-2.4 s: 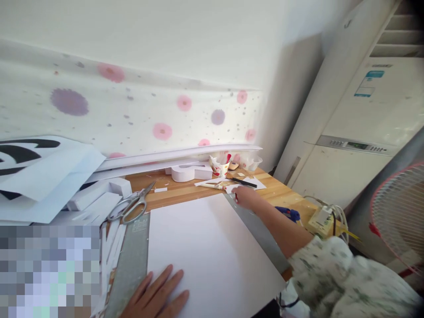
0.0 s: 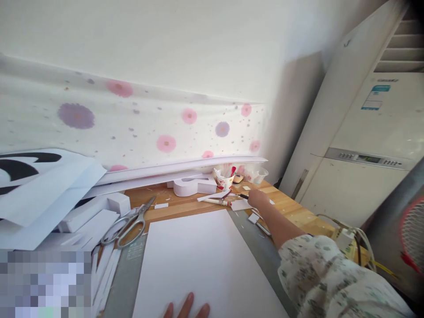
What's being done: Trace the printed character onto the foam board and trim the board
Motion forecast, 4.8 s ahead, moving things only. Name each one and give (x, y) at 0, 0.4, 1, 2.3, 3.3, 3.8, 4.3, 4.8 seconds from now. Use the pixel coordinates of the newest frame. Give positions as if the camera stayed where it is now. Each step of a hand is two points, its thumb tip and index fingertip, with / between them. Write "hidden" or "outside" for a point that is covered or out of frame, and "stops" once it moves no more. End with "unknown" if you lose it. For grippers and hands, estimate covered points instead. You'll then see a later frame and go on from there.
black utility knife: (246, 197) (243, 239) (238, 300) outside outside outside outside outside
right hand: (245, 195)/(247, 193) (241, 231)/(236, 237) (236, 294)/(230, 299) outside outside outside outside outside

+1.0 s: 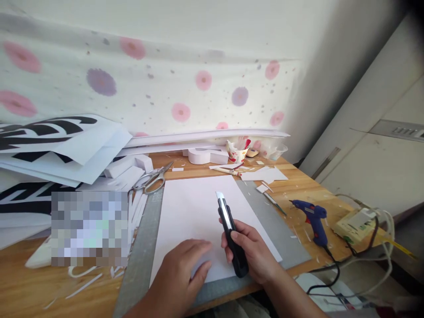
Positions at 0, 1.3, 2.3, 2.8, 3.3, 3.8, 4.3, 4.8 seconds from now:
black utility knife: (232, 237) (232, 257) (216, 272) (215, 274) (191, 268) (186, 265) (195, 267) (293, 256)
left hand: (207, 261)/(213, 247) outside (197, 234)/(195, 240) (201, 246)/(204, 245) (169, 236)/(176, 236) (176, 244)/(188, 247) (187, 258)/(197, 258) (189, 288)/(199, 256)
right hand: (230, 231)/(225, 235) (231, 255)/(218, 248) (217, 277)/(206, 275) (214, 272)/(201, 266) outside/(200, 254) (183, 317)/(179, 296) (195, 294)/(187, 273) (268, 244)/(276, 227)

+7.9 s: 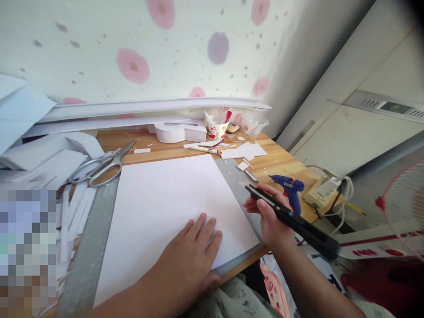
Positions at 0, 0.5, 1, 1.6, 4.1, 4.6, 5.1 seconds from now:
black utility knife: (289, 219) (253, 189) (261, 191) (249, 191) (303, 224) (306, 231) (296, 231)
white foam board sheet: (171, 216) (171, 216) (171, 216) (171, 216) (181, 199) (177, 203) (176, 217)
left hand: (211, 273)/(221, 236) (221, 271)/(221, 236) stops
right hand: (256, 200)/(259, 187) (230, 181)/(234, 170) (232, 179)/(237, 175) (228, 184)/(229, 176) (289, 219)/(284, 204) (280, 211)/(273, 204) (265, 210)/(260, 207)

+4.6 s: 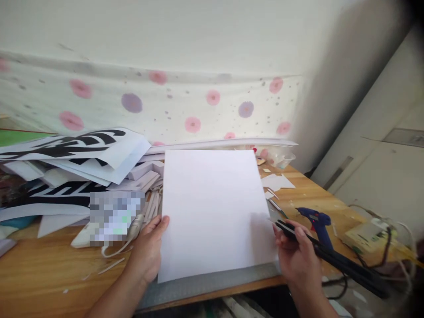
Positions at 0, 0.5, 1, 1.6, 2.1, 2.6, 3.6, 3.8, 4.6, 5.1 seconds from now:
black utility knife: (321, 250) (315, 252) (305, 222) (270, 210) (269, 210) (267, 211) (269, 220) (269, 222) (276, 231) (281, 240)
white foam board sheet: (213, 210) (212, 223) (212, 219) (206, 217) stops
left hand: (173, 216)/(171, 214) (181, 225)/(168, 210) (223, 259)/(232, 239) (247, 252)/(245, 224) stops
right hand: (295, 229)/(290, 223) (284, 228)/(281, 227) (273, 208)/(274, 203) (251, 203)/(251, 197) (251, 205)/(250, 197) (250, 205)/(249, 198) (252, 212)/(250, 204) (252, 214)/(250, 206) (257, 222)/(254, 212) (260, 227)/(258, 217)

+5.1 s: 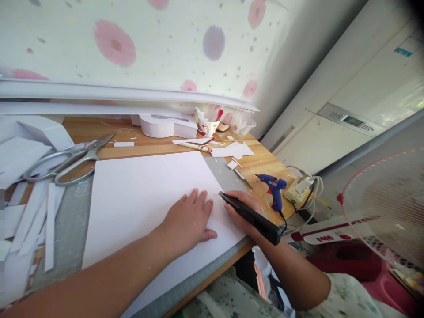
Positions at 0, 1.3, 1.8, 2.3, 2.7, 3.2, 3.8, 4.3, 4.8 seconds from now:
black utility knife: (250, 217) (265, 237) (271, 248) (278, 262) (284, 280) (318, 282) (242, 186) (239, 187) (236, 187)
right hand: (228, 207)/(226, 196) (239, 223)/(236, 211) (242, 230)/(240, 217) (247, 241)/(243, 227) (250, 252)/(248, 238) (265, 249)/(264, 236) (221, 180)/(220, 172) (218, 180)/(217, 173) (217, 181)/(215, 174)

